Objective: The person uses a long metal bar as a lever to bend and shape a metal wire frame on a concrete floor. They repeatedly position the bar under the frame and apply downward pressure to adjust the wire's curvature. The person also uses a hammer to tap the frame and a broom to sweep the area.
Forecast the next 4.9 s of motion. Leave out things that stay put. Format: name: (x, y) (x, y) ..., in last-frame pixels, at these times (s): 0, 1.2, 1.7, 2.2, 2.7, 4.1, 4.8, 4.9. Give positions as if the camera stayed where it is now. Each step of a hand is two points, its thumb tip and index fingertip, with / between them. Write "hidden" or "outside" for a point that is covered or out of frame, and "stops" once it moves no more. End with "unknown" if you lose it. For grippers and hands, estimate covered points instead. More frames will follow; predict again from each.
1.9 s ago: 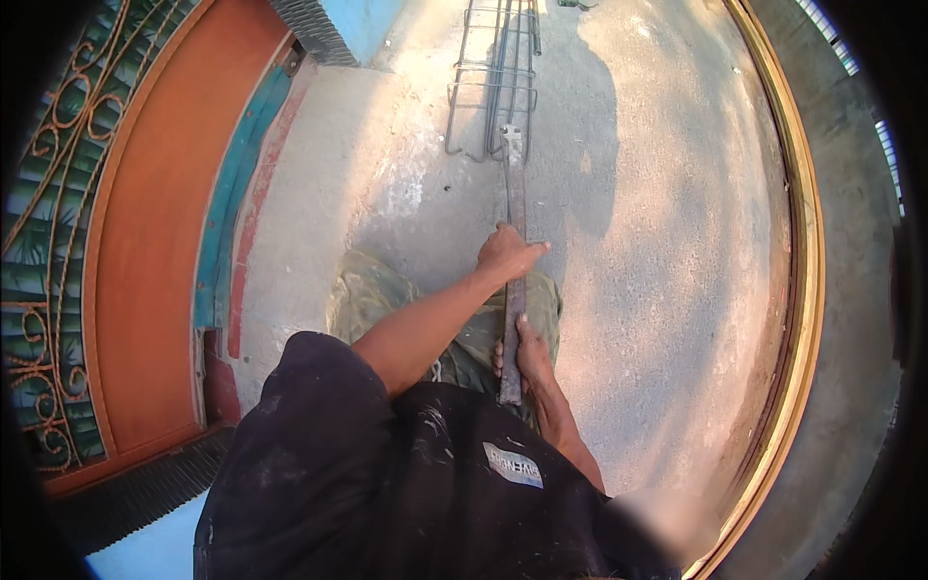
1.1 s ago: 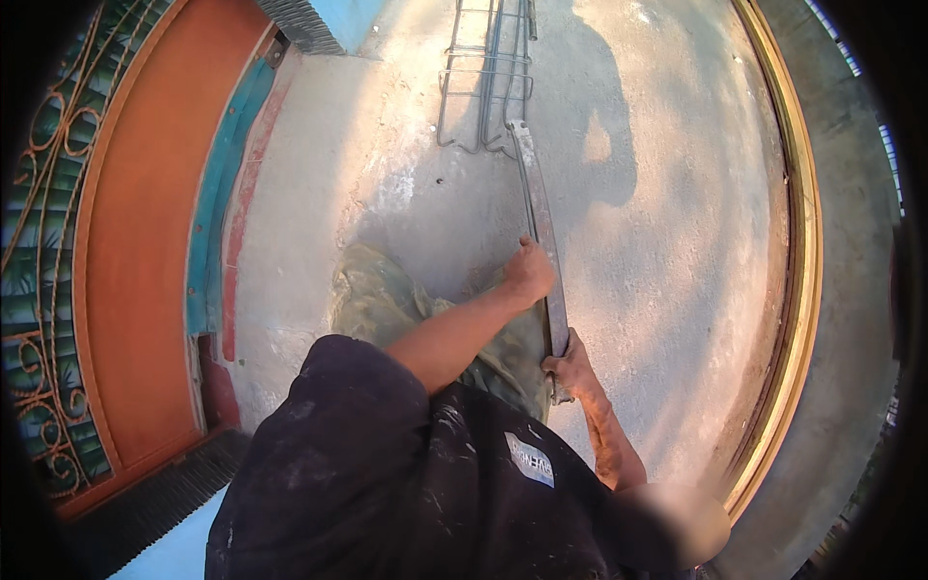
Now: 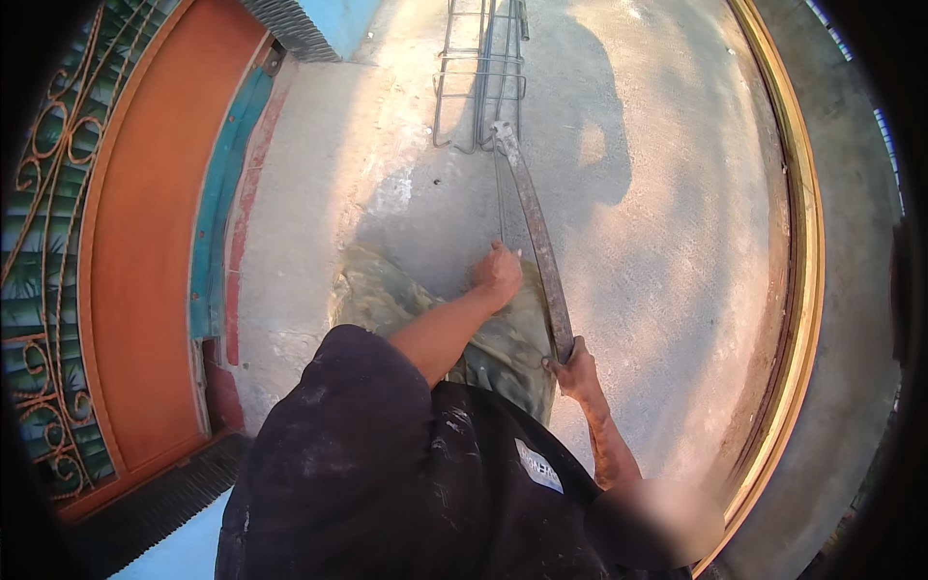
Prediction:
long flat metal bending bar: (541, 244) (534, 238) (536, 219) (530, 219) (537, 227) (545, 241) (542, 231) (546, 233)
bent rebar rod with hooked end: (502, 210) (512, 207) (524, 191) (515, 192) (524, 200) (404, 185) (442, 136) (439, 134)
left hand: (526, 256)/(494, 240) (520, 266)/(503, 243) (552, 245)/(523, 225) (556, 255)/(510, 226) (558, 247)/(520, 234) (386, 215)/(381, 222) (427, 165)/(428, 176) (419, 158)/(420, 169)
right hand: (544, 362)/(567, 352) (539, 367)/(544, 354) (527, 358)/(534, 343) (528, 362)/(531, 346) (537, 355)/(539, 347) (530, 333)/(533, 333) (533, 335)/(536, 337) (535, 337)/(537, 340)

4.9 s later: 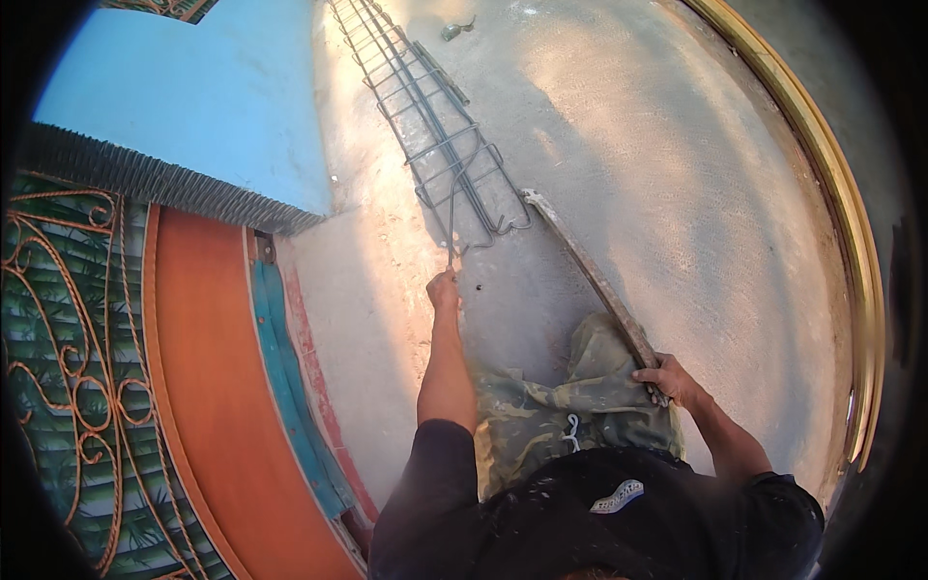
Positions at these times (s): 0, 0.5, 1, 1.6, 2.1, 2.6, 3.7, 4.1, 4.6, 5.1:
long flat metal bending bar: (596, 278) (592, 275) (591, 276) (594, 285) (594, 286) (585, 279) (520, 221) (496, 180) (547, 222) (509, 247)
bent rebar rod with hooked end: (451, 239) (454, 247) (428, 252) (441, 305) (436, 332) (426, 337) (487, 289) (493, 294) (496, 288) (499, 285)
left hand: (447, 271)/(454, 279) (454, 276)/(459, 277) (431, 279)/(435, 278) (441, 339)/(448, 335) (424, 392)/(428, 390) (462, 302)/(438, 289) (487, 283)/(491, 299) (493, 287)/(498, 304) (500, 280)/(508, 302) (502, 273)/(511, 293)
right hand: (636, 374)/(638, 374) (637, 373)/(640, 374) (636, 370)/(639, 371) (635, 366)/(642, 368) (624, 357)/(633, 358) (632, 362)/(643, 359) (612, 227)/(649, 215) (569, 137)/(601, 119) (660, 273)/(674, 252) (565, 342)/(601, 323)

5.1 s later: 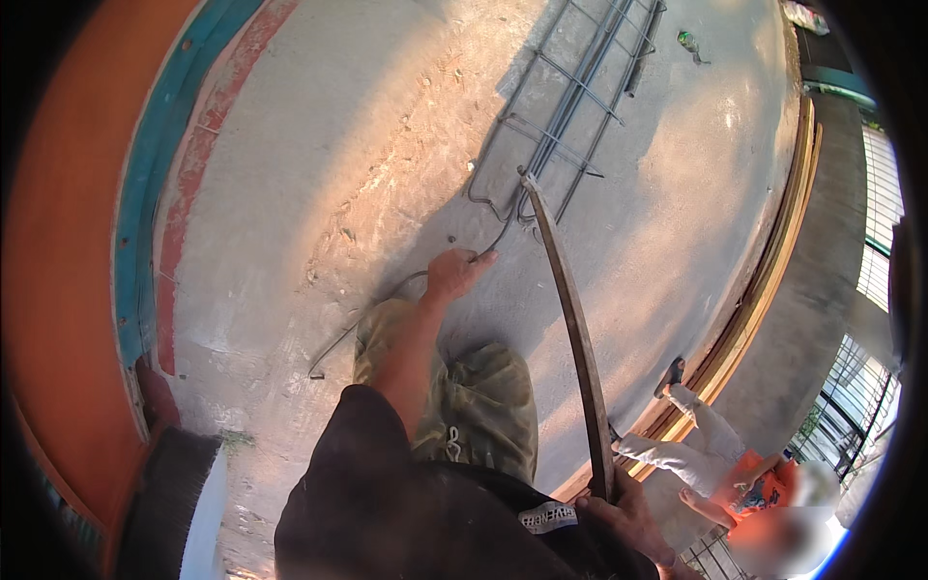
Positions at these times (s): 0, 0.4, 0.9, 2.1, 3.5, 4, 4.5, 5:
long flat metal bending bar: (579, 333) (559, 341) (606, 341) (627, 323) (474, 320) (437, 325) (625, 321) (529, 333)
bent rebar rod with hooked end: (476, 257) (477, 256) (472, 247) (473, 228) (440, 216) (458, 224) (479, 234) (481, 230)
left hand: (495, 257)/(474, 270) (494, 259)/(477, 268) (486, 243)/(473, 253) (466, 236)/(451, 277) (438, 227)/(438, 261) (404, 241)/(398, 258) (471, 247)/(472, 281) (470, 236)/(473, 278)
right hand: (582, 498)/(596, 486) (598, 527)/(610, 514) (640, 517)/(645, 496) (523, 556)/(540, 501) (352, 546)/(398, 522) (313, 530)/(356, 517) outside/(516, 571) (423, 551)/(453, 538)

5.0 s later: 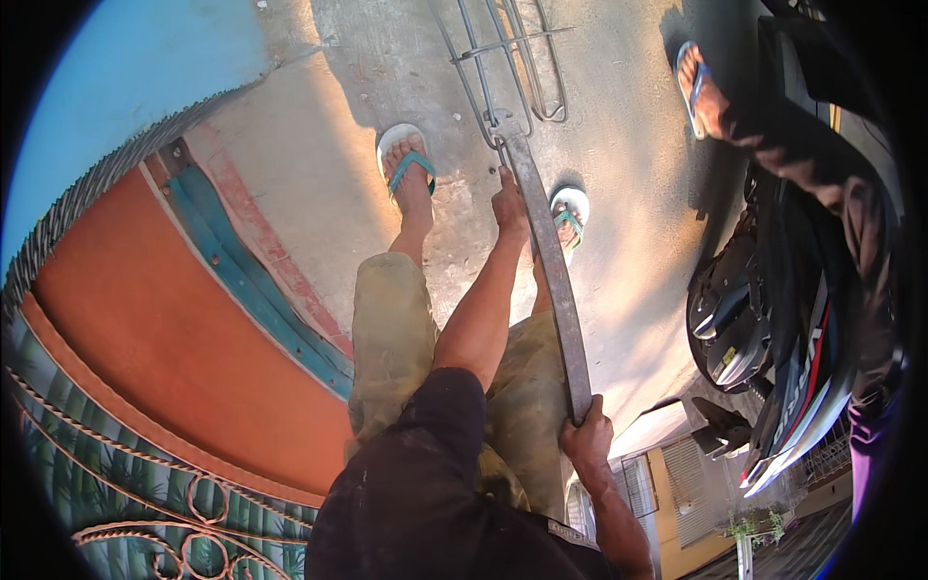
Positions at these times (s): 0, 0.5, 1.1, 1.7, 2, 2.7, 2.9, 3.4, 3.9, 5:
long flat metal bending bar: (555, 268) (539, 244) (632, 178) (667, 199) (662, 202) (377, 26) (363, 29) stops
bent rebar rod with hooked end: (503, 159) (495, 154) (524, 164) (554, 155) (554, 155) (554, 155) (554, 155) (551, 164) (534, 174) (560, 49)
long rebar cage frame: (500, 36) (500, 36) (500, 36) (544, 4) hidden hidden hidden hidden hidden hidden
left hand: (500, 167)/(527, 192) (485, 159)/(514, 176) (538, 188)/(533, 189) (519, 78)/(499, 70) (495, 210)/(476, 193) (506, 273)/(490, 249) (503, 280)/(487, 255) (531, 302)/(514, 275) (537, 292)/(518, 269) (536, 287)/(517, 265)
right hand: (565, 423)/(583, 408) (547, 386)/(558, 376) (661, 410)/(678, 401) (640, 336)/(651, 336) (634, 336)/(645, 334) (456, 138)/(475, 117) (495, 143)/(520, 127) (543, 170)/(553, 175) (537, 199)/(547, 185) (550, 85)/(556, 68)

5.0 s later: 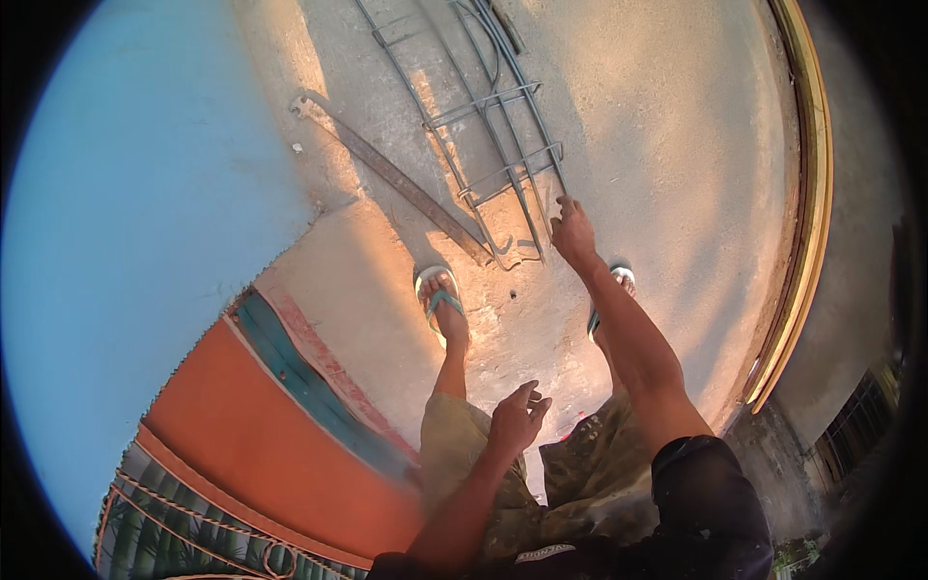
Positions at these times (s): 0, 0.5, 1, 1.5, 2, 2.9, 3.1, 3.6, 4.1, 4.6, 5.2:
left hand: (549, 404)/(535, 386) (623, 516)/(627, 482) (852, 349)/(812, 304) (595, 363)/(596, 353) unknown
right hand: (557, 222)/(561, 203) (697, 477)/(705, 451) (857, 315)/(843, 296) unknown

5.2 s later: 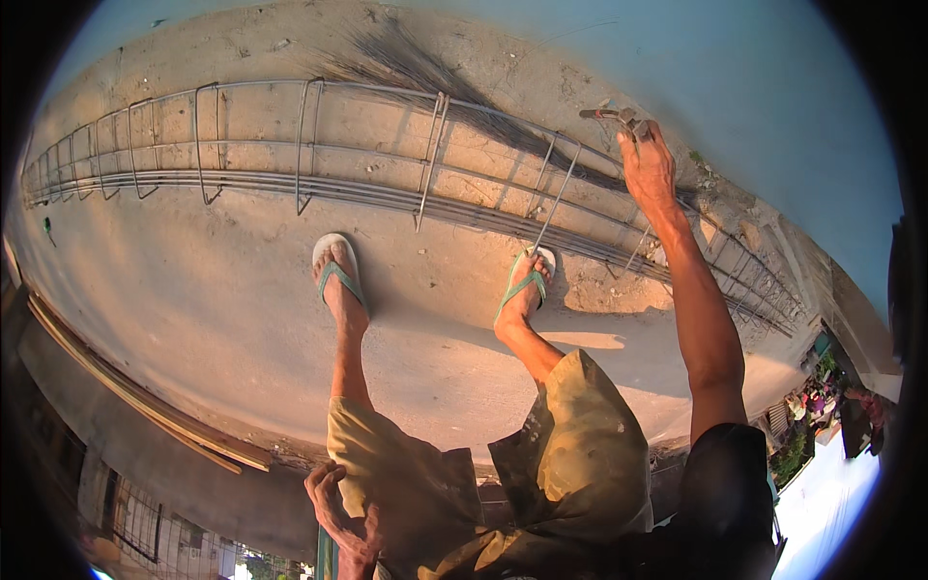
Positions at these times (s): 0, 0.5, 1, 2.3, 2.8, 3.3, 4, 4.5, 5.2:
metal pincers: (621, 119) (400, 360) (353, 333) (242, 369) (249, 411) (160, 561) hidden hidden hidden
thin tie wire strand: hidden hidden hidden hidden outside (22, 281) hidden hidden hidden
left hand: (389, 490)/(350, 464) (424, 343)/(435, 338) (434, 347)/(435, 346) (395, 355)/(395, 347) (349, 354)/(353, 351) (169, 547)/(174, 507) unknown
right hand: (615, 136)/(624, 132) (506, 252)/(508, 242) (508, 146)/(521, 121) (489, 90)/(501, 87) outside (82, 508)/(77, 505) unknown

